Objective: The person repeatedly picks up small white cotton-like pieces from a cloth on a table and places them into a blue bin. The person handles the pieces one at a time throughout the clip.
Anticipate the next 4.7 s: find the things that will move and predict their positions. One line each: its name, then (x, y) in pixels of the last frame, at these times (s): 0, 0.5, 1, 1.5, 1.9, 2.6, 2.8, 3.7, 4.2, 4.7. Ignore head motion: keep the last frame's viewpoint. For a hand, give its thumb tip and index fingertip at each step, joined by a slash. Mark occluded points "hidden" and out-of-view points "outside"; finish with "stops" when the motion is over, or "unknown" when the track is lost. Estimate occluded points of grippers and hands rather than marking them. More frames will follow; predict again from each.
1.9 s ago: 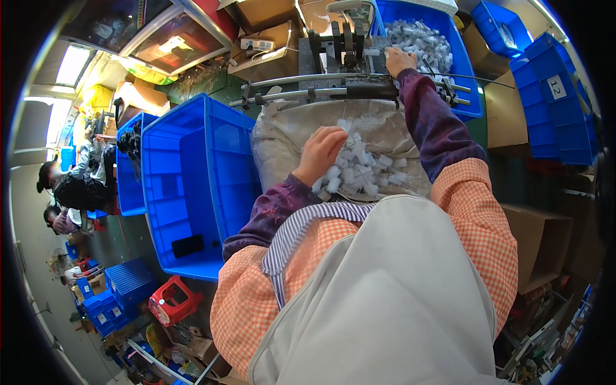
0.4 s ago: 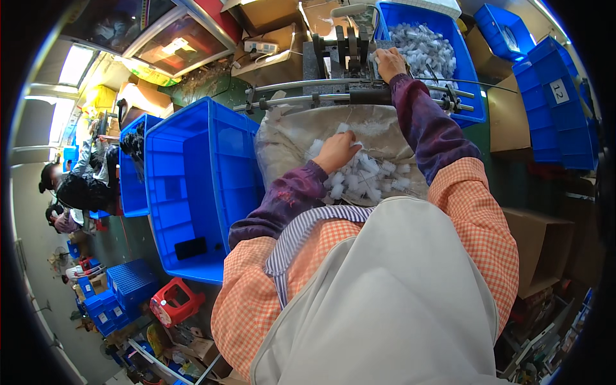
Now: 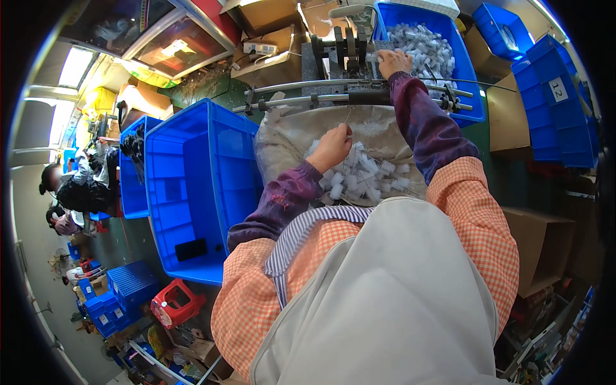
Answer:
white fluffy wire-stem piece: (372, 58) (355, 58) (372, 58) hidden hidden hidden hidden hidden hidden hidden
white fluffy wire-stem piece: (353, 140) (349, 133) (344, 123) (373, 103) (375, 60) (374, 59) (373, 58) (376, 56) hidden hidden
white fluffy wire-stem piece: hidden hidden hidden hidden hidden hidden hidden (359, 120) (377, 100) (372, 59)
white fluffy wire-stem piece: hidden hidden hidden (397, 81) hidden hidden hidden hidden (393, 94) hidden
sliding machine carriage with black grip: (371, 96) (352, 97) (370, 97) stops
left hand: (348, 139)/(347, 133) (344, 126)/(343, 121) (343, 116)/(341, 110) (364, 105)/(363, 102) (350, 134)/(342, 124) (347, 130)/(346, 124) (347, 132)/(346, 124) (355, 122)/(354, 115) (373, 105)/(372, 98) (334, 150)/(325, 140)
right hand: (378, 58)/(379, 56) (366, 63)/(370, 60) (382, 63)/(384, 59) (394, 81)/(391, 74) (380, 59)/(378, 57) (374, 57)/(374, 53) (382, 60)/(385, 56) (387, 61)/(388, 58) (395, 86)/(390, 75) (379, 59)/(377, 56)

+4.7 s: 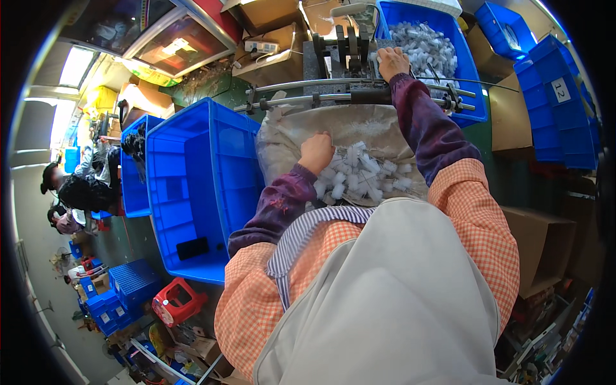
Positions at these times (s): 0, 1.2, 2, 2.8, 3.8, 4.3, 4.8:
white fluffy wire-stem piece: (374, 58) (355, 57) hidden hidden hidden hidden hidden
white fluffy wire-stem piece: hidden (333, 127) (374, 99) (374, 58) (353, 56) (400, 50) hidden
white fluffy wire-stem piece: hidden hidden hidden hidden (348, 123) (362, 116) (366, 101)
sliding machine carriage with black grip: (373, 97) (350, 97) hidden (373, 97) (347, 98) (374, 97) (374, 97)
left hand: (336, 150)/(326, 140) (328, 126)/(330, 119) (367, 103)/(366, 94) (353, 128)/(349, 127) (349, 122)/(347, 116) (359, 115)/(355, 110) (363, 104)/(358, 100)
right hand: (381, 59)/(379, 55) (366, 63)/(369, 59) (387, 92)/(379, 83) (377, 59)/(375, 55) (365, 62)/(368, 58) (412, 52)/(414, 52) (371, 108)/(363, 101)

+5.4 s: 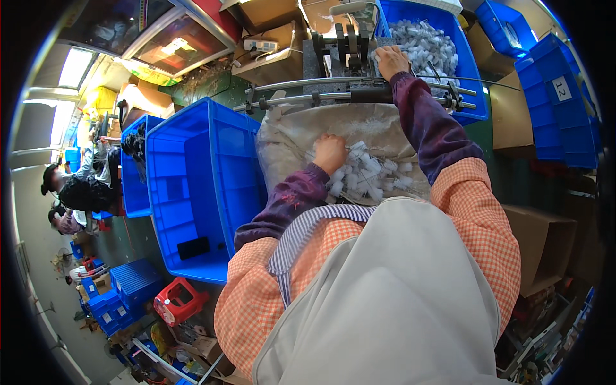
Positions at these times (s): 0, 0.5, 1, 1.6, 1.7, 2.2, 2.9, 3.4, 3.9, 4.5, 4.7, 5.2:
white fluffy wire-stem piece: hidden hidden hidden hidden (336, 129) (370, 107) (374, 56) (373, 56) (370, 55) (373, 55) (390, 53) hidden
white fluffy wire-stem piece: hidden hidden hidden hidden hidden hidden hidden hidden hidden (344, 123) (355, 119) (370, 92)
white fluffy wire-stem piece: hidden hidden hidden hidden hidden (413, 69) hidden hidden hidden hidden hidden (381, 94)
left hand: (344, 149)/(338, 145) (352, 137)/(350, 137) (340, 150)/(338, 142) (330, 131)/(332, 123) (332, 126)/(333, 120) (364, 107)/(366, 100) (347, 156)/(341, 149) (340, 153)/(347, 145) (333, 137)/(339, 129) (341, 125)/(339, 116) (351, 121)/(350, 112) (368, 110)/(362, 98)
right hand: (378, 57)/(378, 53) (375, 55)/(374, 52) (382, 62)/(388, 58) (375, 62)/(378, 57) (383, 60)/(384, 56) (412, 71)/(411, 62) (376, 56)/(375, 52) (375, 55)/(373, 52) (377, 61)/(382, 57) (386, 60)/(386, 57) (403, 55)/(403, 54) (379, 89)/(371, 83)

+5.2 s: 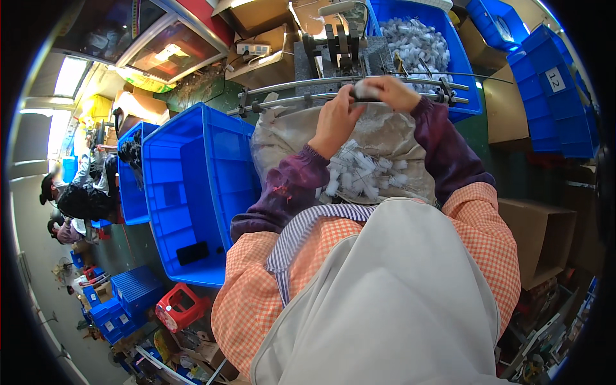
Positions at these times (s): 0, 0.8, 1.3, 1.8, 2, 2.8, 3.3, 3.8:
white fluffy wire-stem piece: (362, 90) (364, 54) (364, 54) (340, 54) (355, 54) hidden hidden hidden
white fluffy wire-stem piece: hidden hidden hidden (322, 142) (317, 134) (360, 102) (364, 55) (365, 54)
white fluffy wire-stem piece: (372, 92) hidden hidden hidden hidden (372, 108) hidden hidden
sliding machine carriage with black grip: (366, 95) (366, 95) (365, 95) (335, 96) (353, 95) (360, 94) (366, 94) (366, 94)
left hand: (360, 109)/(354, 97) (344, 149)/(343, 146) (325, 145)/(319, 137) (317, 134)/(321, 131) (311, 126)/(316, 123) (352, 104)/(353, 96) (358, 155)/(364, 145) (358, 140)/(362, 128)
right hand: (370, 87)/(362, 82) (368, 55)/(367, 51) (374, 58)/(378, 55) (351, 59)/(355, 56) (365, 60)/(368, 55) (369, 105)/(358, 97) (367, 56)/(367, 53) (367, 54)/(367, 51)

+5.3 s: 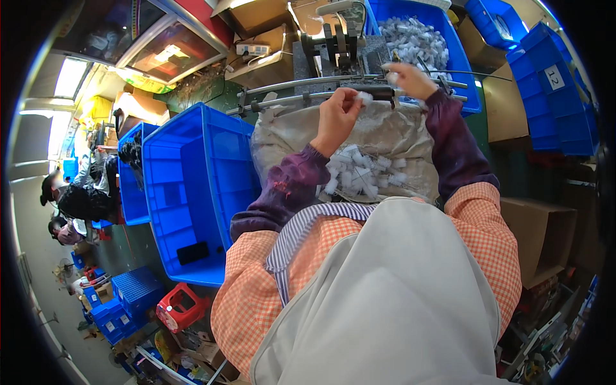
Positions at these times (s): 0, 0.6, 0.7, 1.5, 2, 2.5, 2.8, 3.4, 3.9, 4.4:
white fluffy wire-stem piece: (365, 98) (367, 54) (365, 53) (353, 53) (361, 53) hidden hidden hidden hidden hidden
white fluffy wire-stem piece: hidden hidden hidden (355, 140) (345, 134) (361, 118) (360, 95) (367, 54) stops
white fluffy wire-stem piece: (392, 77) hidden hidden hidden hidden hidden (373, 99) hidden hidden hidden
sliding machine carriage with black grip: (371, 91) (371, 91) (371, 91) (350, 92) (359, 93) (366, 92) stops
left hand: (359, 101)/(355, 94) (352, 158)/(350, 150) (349, 153)/(347, 149) (350, 140)/(351, 135) (345, 134)/(347, 131) (353, 116)/(353, 113) (354, 99)/(352, 95) (343, 131)/(343, 123) (336, 121)/(336, 107) (337, 122)/(335, 106)
right hand: (393, 77)/(389, 70) (370, 54)/(370, 51) (369, 53)/(368, 50) (361, 59)/(367, 55) (371, 59)/(373, 54) (413, 47)/(412, 45) (366, 92)/(359, 89) (369, 53)/(369, 50) stops

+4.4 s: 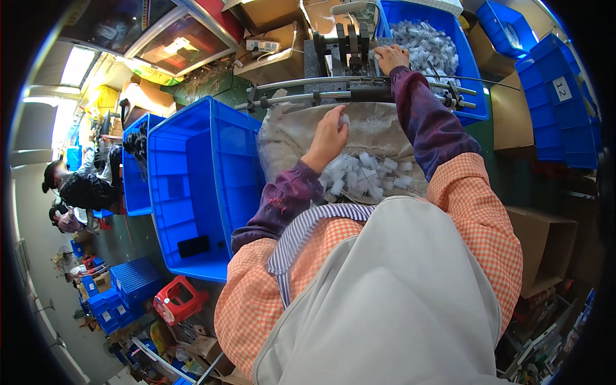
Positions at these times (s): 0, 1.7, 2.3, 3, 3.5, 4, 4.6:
white fluffy wire-stem piece: (344, 119) (375, 74) (376, 56) (376, 55) (376, 55) (350, 54) hidden
sliding machine carriage with black grip: (373, 94) (373, 94) (373, 94) (373, 94) (375, 94) (342, 96) (373, 95)
left hand: (345, 123)/(343, 107) (363, 113)/(351, 103) (353, 130)/(345, 131) (338, 140)/(342, 132) (339, 137)/(342, 127) (348, 133)/(349, 124) (354, 120)/(355, 109)
right hand: (378, 56)/(377, 51) (379, 80)/(373, 74) (378, 55)/(377, 52) (377, 53)/(376, 51) (384, 57)/(388, 52) (363, 61)/(366, 57) (417, 50)/(419, 49)

